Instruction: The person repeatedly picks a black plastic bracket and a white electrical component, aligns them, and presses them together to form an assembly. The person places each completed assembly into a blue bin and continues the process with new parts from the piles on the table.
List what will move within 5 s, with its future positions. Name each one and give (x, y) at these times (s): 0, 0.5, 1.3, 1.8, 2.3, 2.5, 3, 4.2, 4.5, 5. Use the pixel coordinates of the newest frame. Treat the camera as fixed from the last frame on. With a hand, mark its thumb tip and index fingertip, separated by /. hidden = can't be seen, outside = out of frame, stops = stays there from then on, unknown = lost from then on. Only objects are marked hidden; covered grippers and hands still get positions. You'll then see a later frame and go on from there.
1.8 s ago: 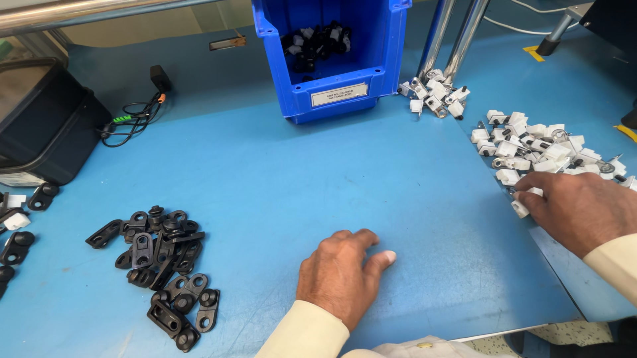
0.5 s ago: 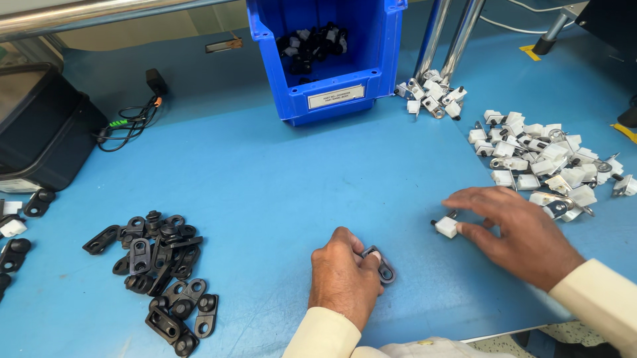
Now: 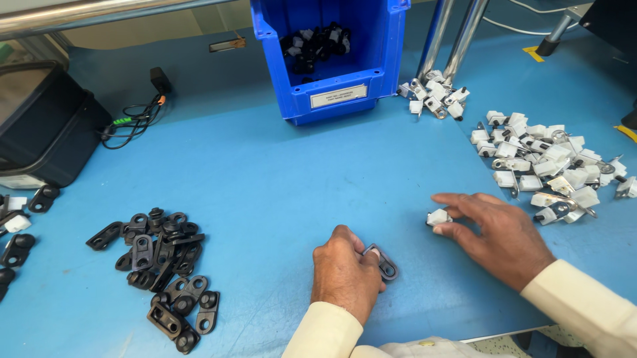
black plastic bracket: (381, 264) (374, 252) (381, 229) (377, 225) (392, 238) (393, 242) (400, 246) (396, 234) (399, 243) (413, 264)
white electrical component with metal tab: (438, 218) (408, 218) (386, 216) (382, 213) (401, 228) (403, 232) (410, 241) (399, 226) (398, 233) (410, 249)
left hand: (371, 254)/(364, 252) (365, 243)/(357, 245) (372, 222)/(370, 230) (370, 217)/(376, 230) (384, 230)/(389, 243) (388, 233)/(392, 245) (393, 237)/(396, 251) (410, 237)/(393, 252) (394, 241)/(395, 255) (402, 264)/(390, 266)
right hand: (439, 233)/(439, 201) (401, 227)/(408, 209) (383, 224)/(390, 208) (386, 222)/(385, 212) (400, 237)/(399, 222) (403, 239)/(401, 225) (413, 248)/(409, 237) (398, 224)/(393, 222) (399, 238)/(393, 222) (407, 255)/(402, 237)

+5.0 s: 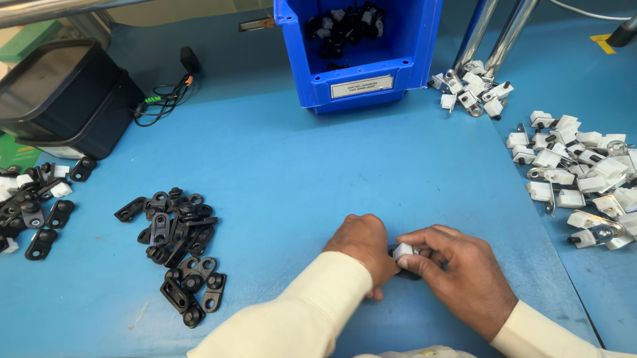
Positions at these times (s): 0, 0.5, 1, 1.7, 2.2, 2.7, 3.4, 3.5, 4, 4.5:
black plastic bracket: (404, 268) (401, 285) (396, 281) (400, 277) (403, 270) (396, 266) (365, 246) (360, 243) (372, 260) (367, 257)
white electrical component with metal tab: (403, 253) (399, 273) (390, 257) (399, 256) (396, 248) (392, 250) (371, 242) (364, 242) (371, 255) (368, 257)
left hand: (393, 267)/(380, 268) (382, 266)/(385, 280) (376, 262)/(373, 265) (395, 269)/(394, 287) (399, 264)/(398, 282) (396, 264)/(391, 279) (380, 256)/(370, 262) (372, 252)/(364, 253) (375, 268)/(367, 244) (370, 271)/(365, 249)
right hand: (399, 258)/(397, 239) (399, 279)/(393, 265) (390, 269)/(384, 243) (400, 255)/(395, 248) (392, 248)/(397, 242) (390, 248)/(390, 240) (368, 247)/(368, 234) (375, 237)/(370, 225) (376, 243)/(386, 263) (382, 251)/(381, 260)

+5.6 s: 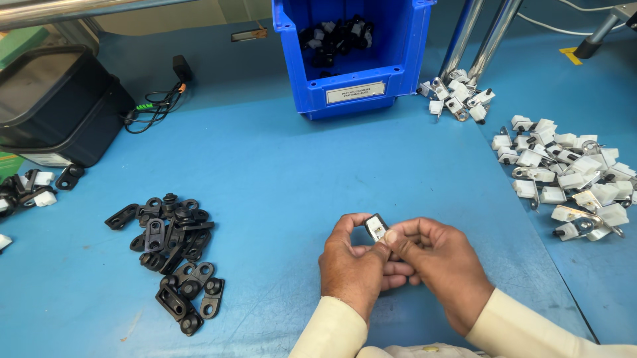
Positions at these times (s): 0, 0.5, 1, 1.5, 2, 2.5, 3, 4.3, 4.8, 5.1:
black plastic bracket: (378, 229) (369, 229) (368, 227) (383, 236) (390, 222) (385, 221) (384, 219) (396, 232) stops
white electrical component with metal tab: (377, 229) (367, 230) (363, 229) (382, 239) (389, 224) (383, 220) (382, 217) (396, 232) (400, 234) (402, 231)
left hand: (386, 234)/(373, 219) (376, 236)/(362, 221) (372, 229)/(354, 221) (382, 235)/(382, 232) (385, 220)/(392, 229) (379, 215)/(387, 227) (380, 213)/(383, 226) (399, 232)/(393, 237) (396, 232)/(397, 241) (402, 229)/(401, 237)
right hand: (392, 235)/(389, 243) (389, 235)/(383, 243) (390, 212)/(373, 228) (391, 224)/(393, 227) (398, 217)/(396, 232) (393, 213)/(391, 231) (405, 203)/(392, 230) (413, 208)/(402, 226) (411, 240)/(405, 223) (408, 221)/(408, 233)

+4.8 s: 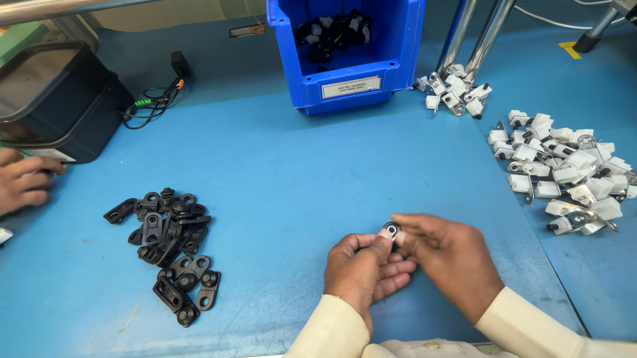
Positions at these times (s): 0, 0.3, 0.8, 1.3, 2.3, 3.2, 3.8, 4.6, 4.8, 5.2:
black plastic bracket: (390, 234) (389, 230) (389, 225) (388, 230) (385, 249) (356, 122) (324, 52) stops
white electrical component with metal tab: (389, 234) (391, 230) (384, 223) (382, 238) (380, 271) (310, 130) hidden hidden hidden hidden
black plastic bracket: hidden hidden hidden hidden hidden hidden hidden (189, 172) (183, 155) (278, 210)
left hand: (385, 231)/(387, 241) (391, 228)/(390, 238) (384, 219)/(381, 234) (381, 235)/(378, 250) (376, 263)/(380, 280) (309, 280)/(301, 262) (59, 239)/(35, 226) (201, 177)/(198, 164) (180, 164)/(182, 151) (278, 214)/(279, 198)
right hand: (402, 240)/(395, 222) (398, 220)/(399, 232) (409, 198)/(392, 226) (404, 228)/(390, 241) (401, 289)/(398, 252) (332, 139)/(332, 117) (341, 258)/(337, 252) (333, 256)/(328, 248) (364, 253)/(356, 243) (466, 127)/(484, 122)

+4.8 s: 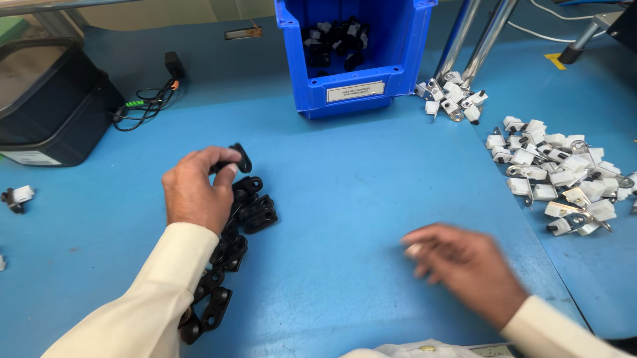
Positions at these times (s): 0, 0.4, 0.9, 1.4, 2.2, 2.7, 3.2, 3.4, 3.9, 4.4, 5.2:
black plastic bracket: (236, 159) (333, 212) (343, 242) (351, 245) (350, 255) (368, 266) (368, 250) (376, 255) (367, 260) (350, 258) (337, 252)
white electrical component with metal tab: hidden (508, 124) (450, 186) (419, 182) (366, 227) (369, 243) (380, 246) (381, 246) (367, 247) (346, 239) (337, 236)
left hand: (233, 168)/(236, 155) (334, 216)/(334, 201) (342, 243)/(348, 229) (347, 240)/(344, 222) (337, 246)/(328, 254) (346, 258)/(345, 258) (355, 240)/(360, 252) (356, 236)/(354, 246) (385, 266)/(364, 278) (337, 247)/(341, 266) (341, 243)/(339, 262)
right hand: (416, 254)/(405, 244) (497, 133)/(513, 128) (465, 171)/(453, 167) (410, 193)/(415, 176) (364, 231)/(365, 211) (369, 256)/(371, 229) (383, 258)/(381, 239) (385, 256)/(379, 239) (373, 248)/(364, 235) (346, 241)/(341, 232) (335, 232)/(333, 229)

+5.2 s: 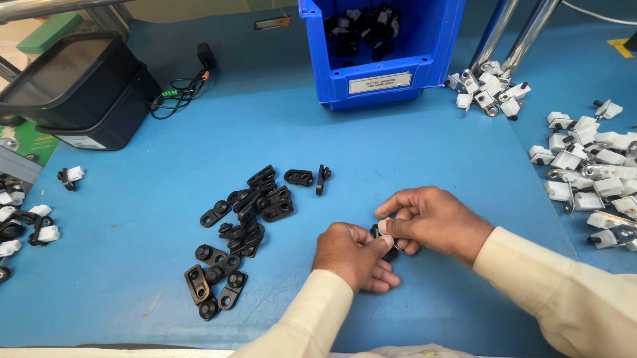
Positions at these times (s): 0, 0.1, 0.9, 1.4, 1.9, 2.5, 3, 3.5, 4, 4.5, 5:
black plastic bracket: (384, 245) (387, 245) (378, 246) (378, 256) (373, 254) (377, 259) (382, 251) (382, 254) (395, 260) (404, 257) (398, 254)
white electrical component with metal tab: (385, 229) (384, 229) (377, 243) (378, 252) (371, 252) (375, 256) (380, 250) (379, 254) (387, 262) (403, 256) (402, 255)
left hand: (389, 236)/(386, 254) (385, 236)/(388, 253) (382, 253)/(372, 247) (386, 263)/(376, 250) (377, 262)/(368, 247) (381, 266)/(374, 247) (388, 258)/(373, 239) (390, 261)/(371, 246) (395, 269)/(386, 255) (392, 255)/(401, 263) (404, 262)/(403, 265)
right hand: (383, 225)/(380, 222) (383, 224)/(382, 226) (382, 225)/(395, 249) (386, 239)/(389, 253) (397, 250)/(395, 266) (394, 258)/(391, 261) (402, 244)/(398, 272) (407, 243)/(400, 266) (402, 251)/(406, 260) (411, 225)/(408, 246) (415, 242)/(412, 260)

